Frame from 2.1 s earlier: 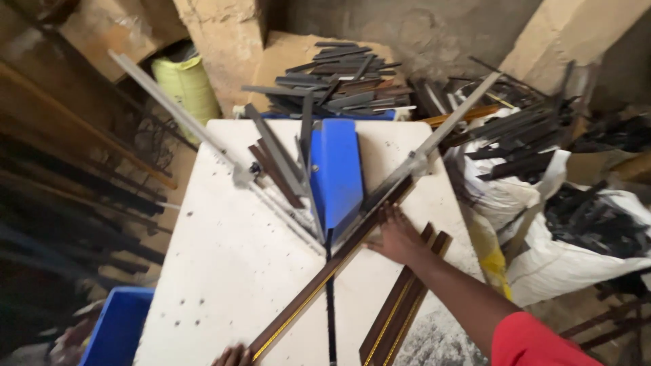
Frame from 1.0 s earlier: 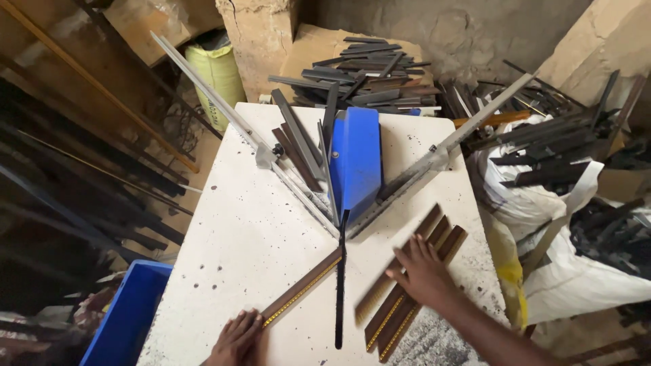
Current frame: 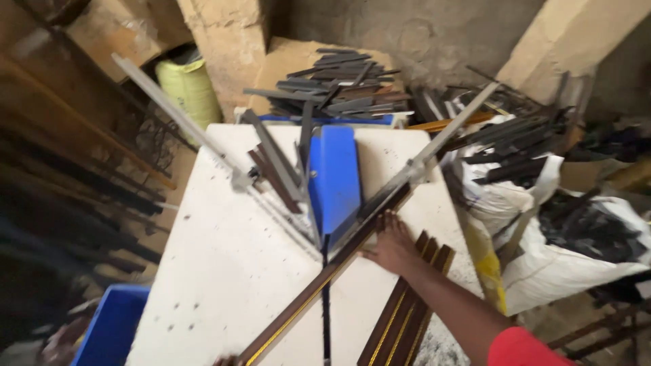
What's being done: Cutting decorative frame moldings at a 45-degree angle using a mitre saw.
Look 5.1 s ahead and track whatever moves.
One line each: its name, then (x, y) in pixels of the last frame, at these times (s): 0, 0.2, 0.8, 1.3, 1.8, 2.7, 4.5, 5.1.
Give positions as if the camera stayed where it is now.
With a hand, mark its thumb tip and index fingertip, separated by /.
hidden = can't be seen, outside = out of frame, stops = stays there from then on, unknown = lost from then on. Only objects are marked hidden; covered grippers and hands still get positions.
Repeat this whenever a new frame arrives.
long brown molding strip with gold trim: (307, 297) (304, 287) (295, 291) (288, 314) (319, 298) (302, 292) (318, 285) (300, 291)
short brown molding piece with gold trim: hidden hidden hidden (390, 313) (424, 310) stops
right hand: (358, 250)/(380, 216) (358, 245)/(384, 210) (356, 243)/(382, 213) (382, 307)/(391, 275) (347, 280)/(360, 251) (357, 247)/(382, 220) (369, 243)/(391, 206) (364, 243)/(390, 220)

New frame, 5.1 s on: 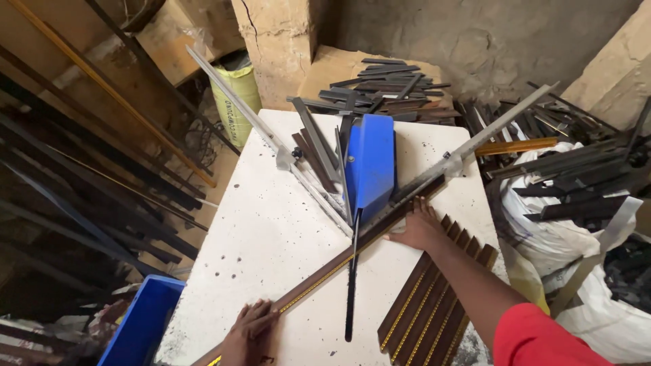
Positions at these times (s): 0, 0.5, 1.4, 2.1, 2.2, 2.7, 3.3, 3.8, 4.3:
long brown molding strip with gold trim: (320, 274) (322, 306) (348, 270) (328, 266) (304, 293) (377, 262) (398, 227) (404, 217) (413, 244)
short brown molding piece with gold trim: hidden hidden hidden hidden (404, 224) (417, 262) stops
left hand: (267, 327)/(276, 307) (299, 336)/(305, 319) (284, 334)/(285, 318) (275, 317)/(278, 306) (274, 329)/(280, 309) (335, 285)/(336, 273) (244, 328)/(244, 312) (252, 306)/(252, 291) (255, 317)/(256, 299)
right hand: (385, 236)/(414, 218) (396, 300)/(412, 270) (395, 239)/(418, 208) (387, 233)/(407, 199) (389, 247)/(404, 218) (368, 297)/(379, 270) (391, 242)/(408, 221) (391, 238)/(412, 227) (417, 257)/(405, 242)

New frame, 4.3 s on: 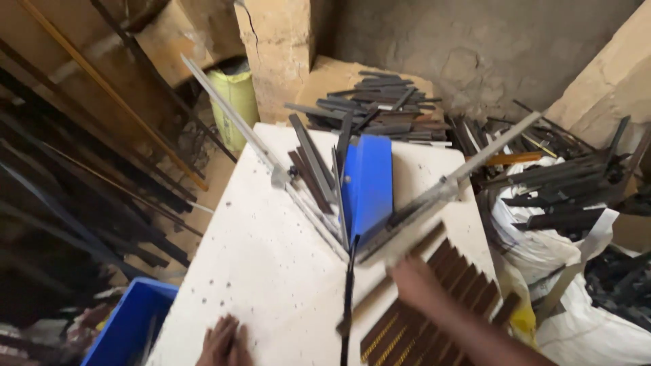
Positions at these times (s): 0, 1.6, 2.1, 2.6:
long brown molding strip with gold trim: (399, 266) (321, 245) (314, 224) (288, 226)
left hand: (234, 338)/(236, 319) (314, 247)/(310, 225) (323, 244)/(305, 206) (313, 243)/(295, 216)

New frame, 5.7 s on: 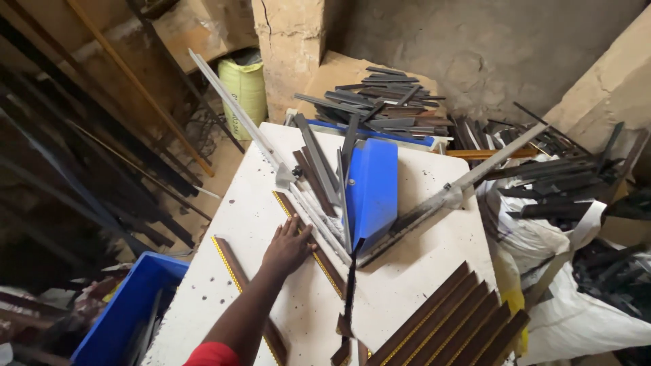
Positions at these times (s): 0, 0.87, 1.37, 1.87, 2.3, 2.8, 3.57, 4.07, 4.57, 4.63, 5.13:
short brown molding piece with gold trim: (431, 320) (431, 320) (431, 320) (431, 320) (431, 320) (431, 320) (431, 320) (431, 320) (431, 320) (431, 320) (418, 336)
short brown molding piece with gold trim: (418, 315) (418, 315) (418, 315) (418, 315) (418, 315) (433, 283) (343, 265) (328, 243) (324, 232) (325, 231) (312, 229)
short brown molding piece with gold trim: (310, 244) (313, 251) (314, 244) (319, 249) (264, 291) (239, 282) stops
left hand: (316, 246)/(310, 225) (317, 248)/(310, 227) (320, 246)/(313, 224) (317, 254)/(310, 235) (267, 311)/(263, 289) (297, 315)/(294, 300) (331, 251)/(313, 235) (332, 245)/(322, 229) (331, 255)/(316, 217) (332, 251)/(316, 213) (328, 248)/(311, 216)

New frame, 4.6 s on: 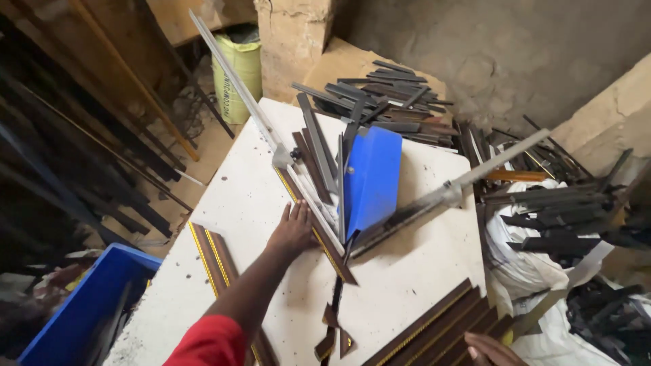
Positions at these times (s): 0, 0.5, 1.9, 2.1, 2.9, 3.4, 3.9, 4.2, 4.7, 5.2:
short brown molding piece with gold trim: (444, 345) (444, 345) (444, 345) (444, 345) (444, 345) (444, 345) (444, 345) (444, 345) (423, 355) (316, 284)
short brown molding piece with gold trim: (435, 345) (435, 345) (435, 345) (435, 345) (398, 338) (303, 260) (303, 231) (302, 219) (274, 230) (217, 268)
short brown molding piece with gold trim: (420, 323) (401, 339) (305, 240) (303, 228) (239, 279) (204, 276) stops
short brown molding piece with gold trim: (315, 226) (304, 221) (192, 288) stops
left hand: (320, 245)/(307, 206) (316, 243)/(302, 209) (300, 244)/(301, 214) (310, 246)/(297, 204) (275, 289)/(264, 258) (313, 266)/(302, 244) (309, 249)/(299, 210) (314, 242)/(298, 197) (307, 241)/(289, 207) (302, 310)/(288, 278)
right hand: (472, 348)/(468, 334) (453, 303)/(437, 281) unknown

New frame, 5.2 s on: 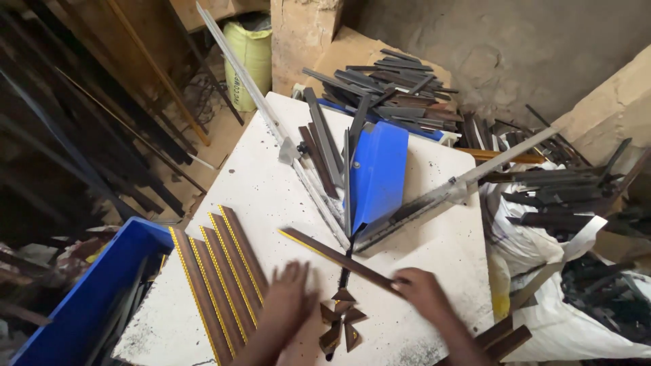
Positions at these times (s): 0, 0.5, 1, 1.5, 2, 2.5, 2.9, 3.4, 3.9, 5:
short brown molding piece with gold trim: (490, 334) (490, 334) (490, 334) (448, 365) (452, 337) (413, 291) (445, 290) (616, 265) (642, 262) (309, 236)
short brown molding piece with gold trim: (341, 261) (322, 225) (323, 212) (318, 210) (320, 214) (317, 213) (317, 213) (318, 208) (315, 205) (240, 253)
left hand: (319, 291)/(304, 260) (314, 226)/(316, 203) (326, 229)/(315, 193) (323, 233)/(314, 194) (327, 240)/(316, 199) (324, 239)/(314, 199) (326, 238)/(316, 198) (327, 236)/(317, 195) (326, 229)/(316, 188) (319, 239)/(310, 220)
right hand: (399, 286)/(399, 277) (468, 328)/(466, 317) (504, 338)/(500, 326) (485, 341)/(474, 315) (490, 340)/(490, 322) (444, 308)/(435, 283) (487, 312)/(475, 287) (604, 353)/(601, 334) (631, 362)/(628, 347) (444, 335)/(445, 317)

